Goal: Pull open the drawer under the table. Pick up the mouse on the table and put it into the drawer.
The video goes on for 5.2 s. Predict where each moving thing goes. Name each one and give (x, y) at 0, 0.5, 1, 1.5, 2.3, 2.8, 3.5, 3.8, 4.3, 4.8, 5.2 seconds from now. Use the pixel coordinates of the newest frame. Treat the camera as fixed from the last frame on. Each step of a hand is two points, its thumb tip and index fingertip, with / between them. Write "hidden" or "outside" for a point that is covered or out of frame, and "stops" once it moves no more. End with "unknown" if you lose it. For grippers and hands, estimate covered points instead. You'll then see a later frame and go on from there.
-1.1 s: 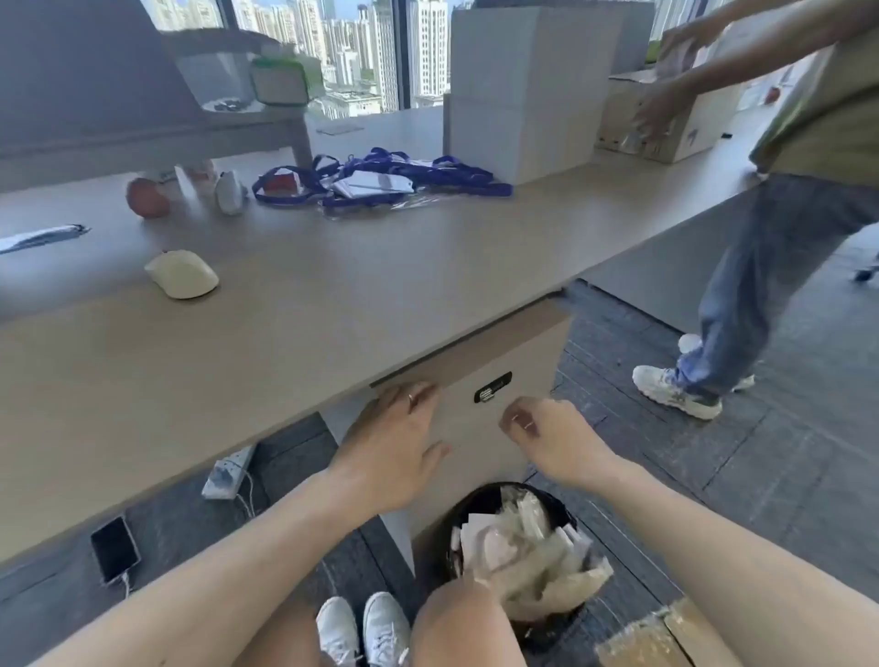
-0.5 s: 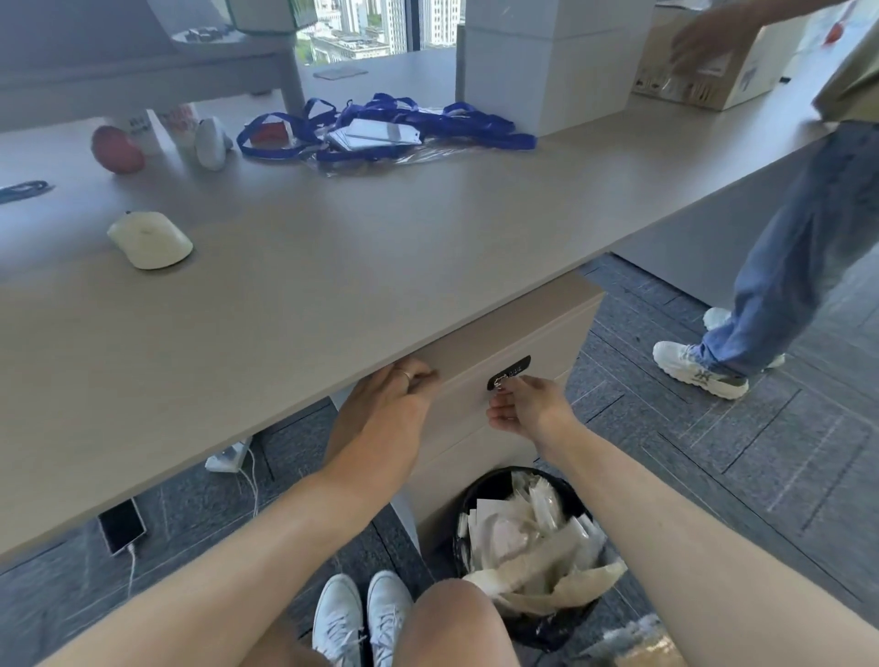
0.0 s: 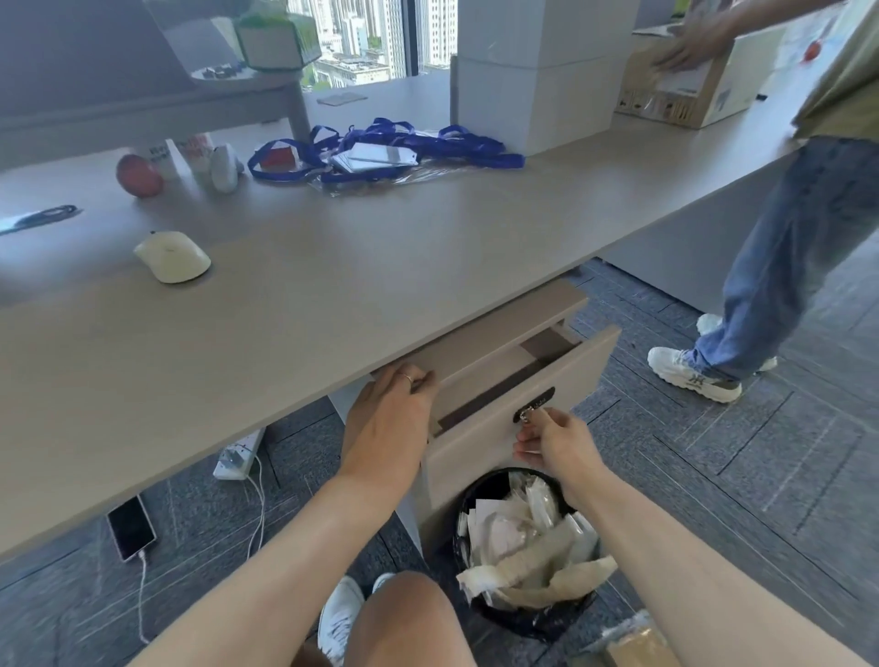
white computer mouse: (173, 257) (173, 257) (173, 257) (173, 257) (173, 257) (173, 257) (190, 253) (330, 243) (588, 294) (603, 374) (559, 391)
light wooden drawer with black lock: (525, 411) (597, 483) (619, 509) (618, 507) (611, 502) stops
left hand: (403, 415)/(432, 373) (397, 416)/(434, 369) (397, 414)/(432, 370) (406, 428)/(433, 370) outside outside (35, 337)/(27, 304) (188, 327)/(180, 282) (434, 386)/(422, 323) (493, 444)/(462, 358) (496, 470)/(445, 349)
right hand: (531, 416)/(523, 428) (610, 492)/(596, 507) (634, 518)/(618, 534) (634, 518)/(617, 537) (293, 287)/(328, 265) (109, 271)/(116, 222) (183, 267)/(168, 239) (326, 263)/(308, 227) (586, 319)/(570, 272) (595, 394)/(588, 343) (553, 408)/(555, 365)

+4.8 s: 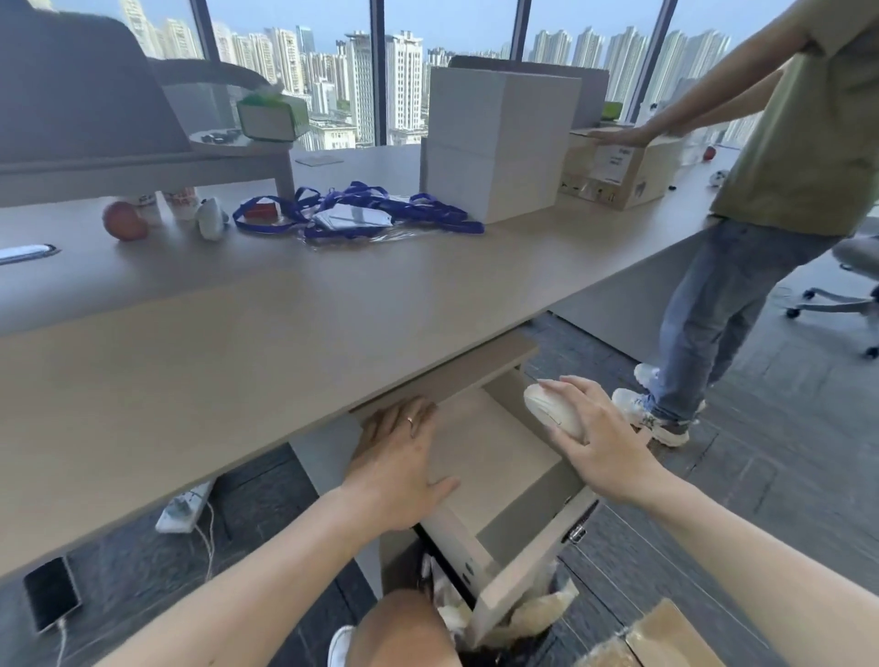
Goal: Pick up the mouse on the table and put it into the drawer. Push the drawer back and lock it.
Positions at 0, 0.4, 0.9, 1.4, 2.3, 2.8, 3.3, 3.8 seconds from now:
white computer mouse: (554, 410) (518, 426) (482, 438) (481, 444) (504, 463) (504, 463) hidden hidden
light wooden drawer with black lock: (566, 523) (566, 523) (566, 523) (566, 523) (566, 530) (519, 486) (476, 437) (455, 421)
left hand: (462, 473)/(435, 396) (464, 498)/(419, 388) (461, 496)/(420, 386) (462, 497)/(419, 386) (469, 504)/(409, 402) (474, 484)/(409, 401) (423, 459)/(412, 411) (376, 473)/(406, 420)
right hand: (547, 428)/(541, 384) (513, 442)/(514, 405) (487, 459)/(480, 422) (488, 469)/(475, 428) (567, 476)/(623, 475) (541, 438)/(555, 440) (499, 406)/(511, 401) (472, 398)/(490, 389)

